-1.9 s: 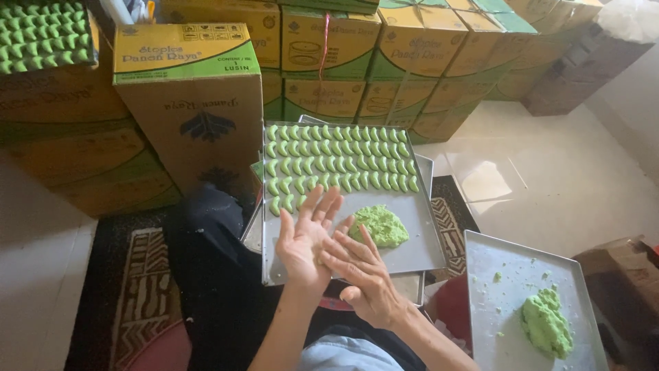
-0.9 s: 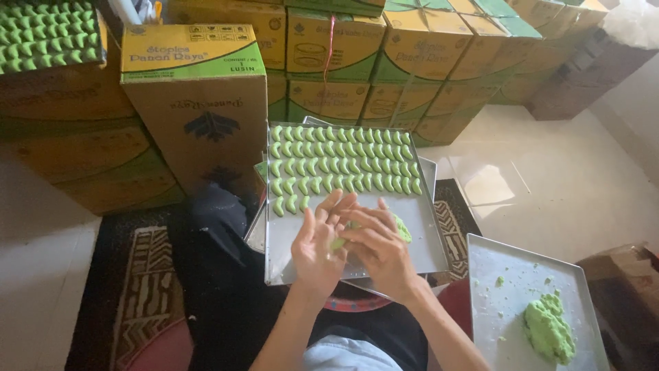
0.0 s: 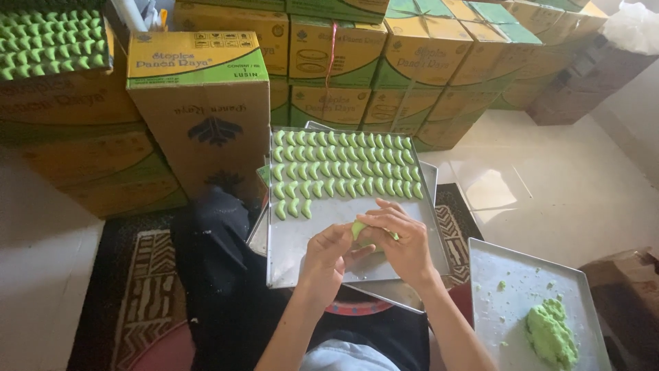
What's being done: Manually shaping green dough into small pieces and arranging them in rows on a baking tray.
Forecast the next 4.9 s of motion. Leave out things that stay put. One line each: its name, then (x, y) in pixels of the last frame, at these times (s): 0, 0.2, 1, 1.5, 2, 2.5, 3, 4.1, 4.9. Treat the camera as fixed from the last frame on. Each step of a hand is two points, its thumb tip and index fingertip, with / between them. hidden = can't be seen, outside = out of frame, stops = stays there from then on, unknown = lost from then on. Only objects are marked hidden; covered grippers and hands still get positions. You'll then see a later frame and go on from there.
small green dough piece: (357, 229) (356, 227) (318, 208) stops
small green dough piece: hidden hidden hidden hidden hidden hidden (389, 217) (373, 227) (353, 228)
left hand: (352, 229)/(368, 226) (348, 230)/(361, 224) (356, 252)/(364, 249) (356, 252)/(363, 249) (356, 251)/(365, 247) (356, 250)/(365, 247) (356, 250)/(365, 249) (370, 225)/(371, 219) (351, 228)/(359, 215)
right hand: (365, 226)/(359, 218) (366, 222)/(356, 217) (320, 204)/(317, 202) (327, 198)/(320, 190) (385, 213)/(382, 203) (382, 221)/(377, 204) (385, 221)/(384, 216) (366, 236)/(369, 220) (358, 228)/(353, 219)

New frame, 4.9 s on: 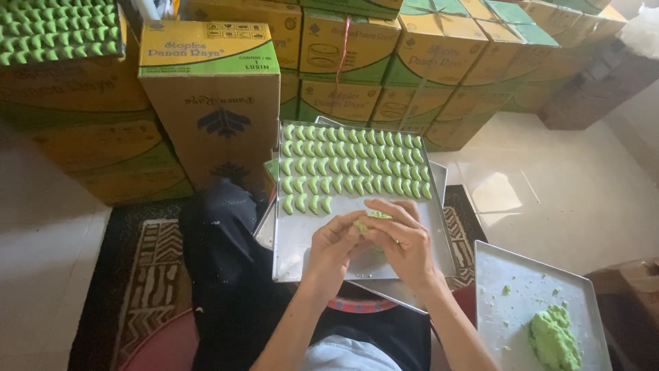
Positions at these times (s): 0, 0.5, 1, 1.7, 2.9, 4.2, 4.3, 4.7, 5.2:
small green dough piece: (360, 226) (366, 227) (366, 229) (367, 226) hidden hidden (324, 268) (331, 259) (357, 233)
left hand: (359, 226)/(367, 212) (364, 223)/(369, 225) (364, 223)/(370, 230) (363, 225)/(373, 238) (294, 210)/(339, 189) (302, 219)/(344, 197) (291, 214)/(333, 194) (296, 214)/(334, 191) (343, 216)/(362, 214)
right hand: (366, 226)/(361, 217) (362, 232)/(361, 219) (362, 235)/(362, 221) (359, 241)/(359, 223) (345, 294)/(324, 252) (341, 293)/(319, 250) (346, 302)/(323, 258) (352, 259)/(338, 236) (362, 237)/(361, 226)

